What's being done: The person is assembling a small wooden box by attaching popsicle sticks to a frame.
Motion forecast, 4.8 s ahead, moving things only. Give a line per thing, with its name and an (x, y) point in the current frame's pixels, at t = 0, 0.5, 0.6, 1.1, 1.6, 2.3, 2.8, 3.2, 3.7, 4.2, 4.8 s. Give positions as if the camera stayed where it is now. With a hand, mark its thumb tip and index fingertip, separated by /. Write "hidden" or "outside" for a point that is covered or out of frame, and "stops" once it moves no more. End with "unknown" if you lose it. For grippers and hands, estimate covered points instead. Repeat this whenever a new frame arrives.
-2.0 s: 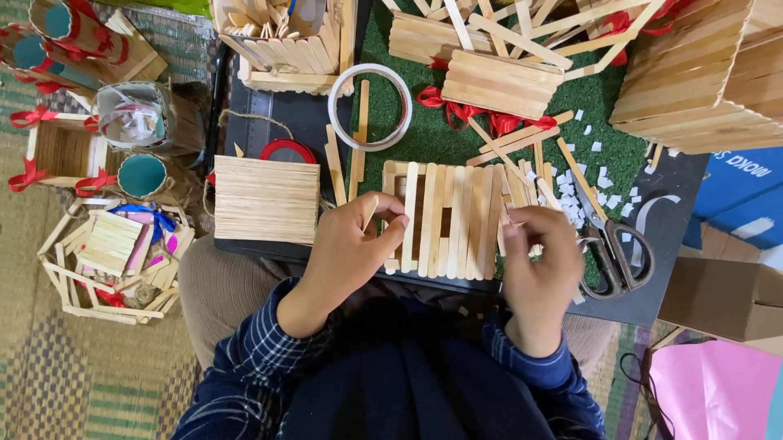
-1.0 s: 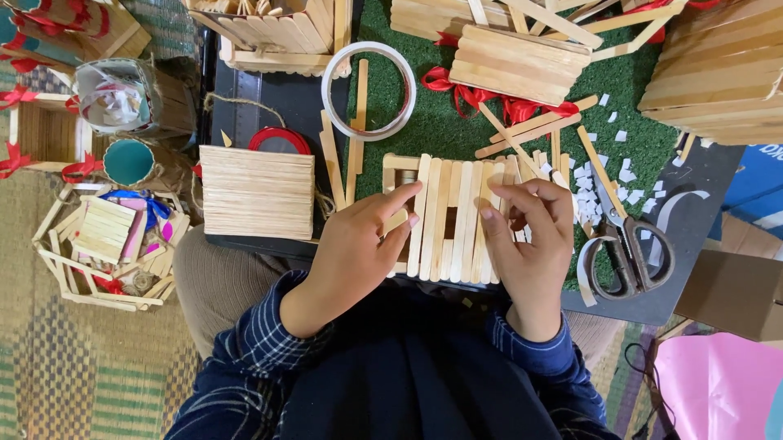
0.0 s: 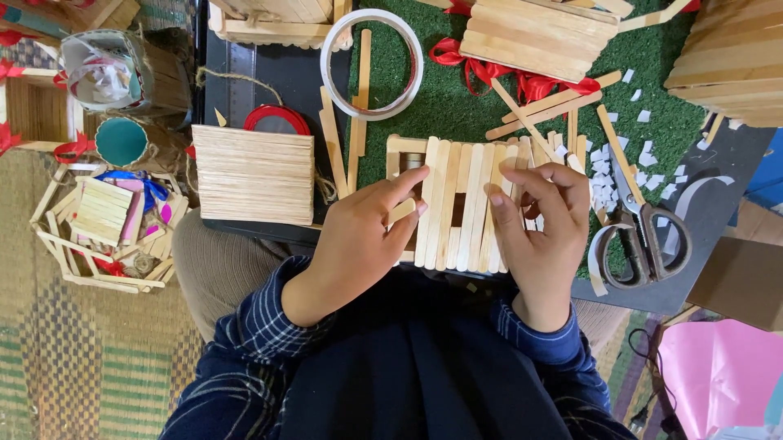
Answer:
pale popsicle stick: (400, 211) (400, 209) (401, 212) (376, 303) (431, 268) (410, 208) (412, 207) (416, 204) stops
left hand: (418, 205)/(433, 165) (420, 206)/(429, 168) (419, 205)/(430, 168) (378, 248)/(434, 221) (435, 251)/(434, 239) (416, 189)/(417, 161) (422, 189)/(420, 160) (421, 186)/(421, 159) (421, 189)/(425, 161) (421, 192)/(428, 162) (421, 203)/(430, 162)
right hand: (494, 184)/(505, 171) (490, 185)/(501, 170) (489, 186)/(501, 171) (476, 276)/(489, 257) (433, 270)/(440, 257) (527, 178)/(522, 172) (519, 179)/(514, 175) (516, 177)/(512, 169) (514, 178)/(510, 171) (504, 179)/(505, 172) (503, 177)/(503, 170)

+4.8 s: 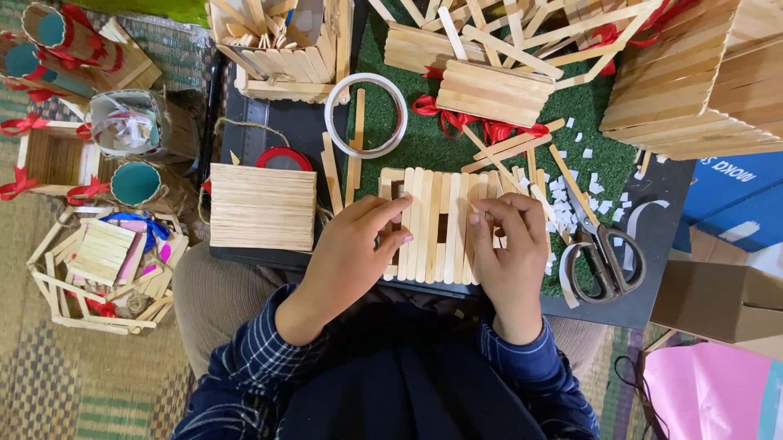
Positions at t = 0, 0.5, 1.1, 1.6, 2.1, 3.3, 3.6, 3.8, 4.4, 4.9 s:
wooden popsicle stick: (574, 185) (574, 185) (574, 185) (575, 185) (588, 216) (593, 211) (615, 235) (490, 238) (381, 219) (386, 231)
thin wooden sliver: (475, 209) hidden hidden hidden hidden (579, 180) (581, 194) stops
left hand: (408, 233)/(415, 198) (407, 236)/(409, 208) (404, 227)/(407, 212) (354, 208)/(352, 199) (396, 247)/(402, 232) (373, 220)/(390, 220) (388, 244)/(394, 231) (410, 243)/(420, 235) (379, 234)/(375, 189) (383, 242)/(391, 198)
right hand: (476, 210)/(476, 204) (475, 215)/(474, 209) (560, 199)/(556, 193) (571, 203)/(572, 190) (572, 227)/(629, 186) (572, 196)/(586, 188) (593, 220)/(622, 235) (468, 263)/(477, 283) (427, 281)/(422, 276) (474, 221)/(467, 222)

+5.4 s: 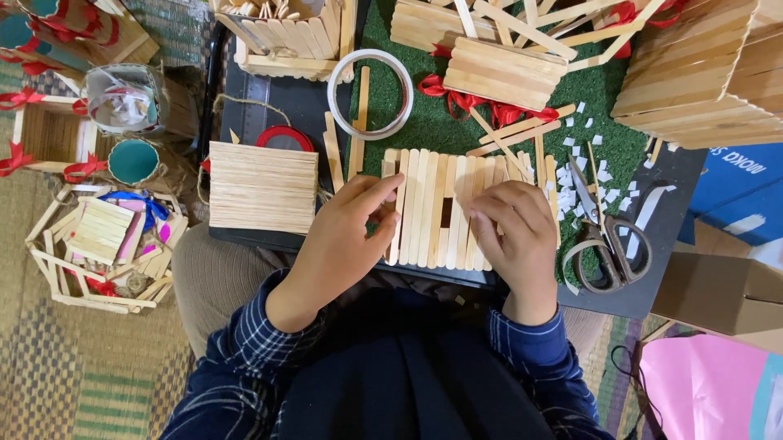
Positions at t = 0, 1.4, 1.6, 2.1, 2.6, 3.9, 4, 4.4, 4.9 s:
left hand: (394, 217)/(406, 173) (394, 216)/(406, 176) (394, 216)/(404, 175) (394, 217)/(403, 177) (395, 217)/(404, 176) (396, 217)/(402, 181) (396, 218)/(403, 180) (399, 216)/(401, 182) (389, 197)/(395, 176)
right hand: (477, 200)/(469, 201) (474, 204)/(468, 204) (474, 203)/(467, 205) (473, 204)/(467, 205) (473, 203)/(467, 203) (474, 203)/(469, 203) (473, 203)/(469, 202) (537, 188)/(527, 186) (524, 194)/(526, 185)

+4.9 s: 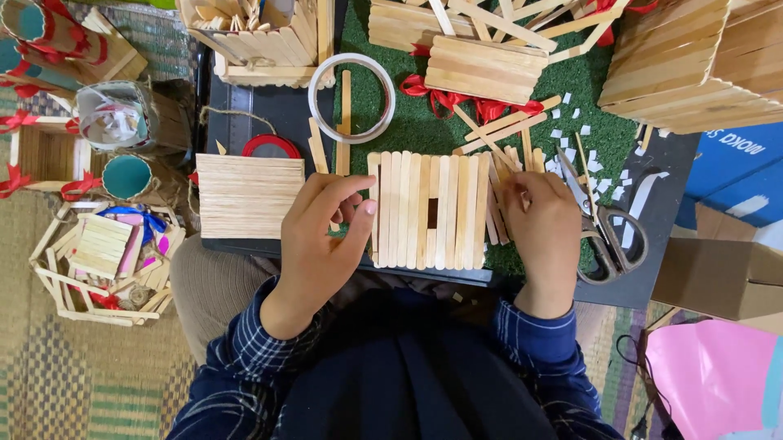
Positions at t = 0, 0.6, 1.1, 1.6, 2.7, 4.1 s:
pale popsicle stick: hidden (529, 172) (471, 266) (378, 224) (370, 210) (374, 206)
left hand: (371, 200)/(376, 178) (367, 198)/(375, 185) (414, 255)/(416, 230) (375, 224)/(381, 200) (364, 202)/(365, 164) (374, 191)/(381, 162)
right hand: (513, 188)/(514, 179) (528, 180)/(545, 160) (463, 277)/(505, 220) (471, 248)/(506, 207) (466, 196)/(468, 184) (451, 195)/(456, 182)

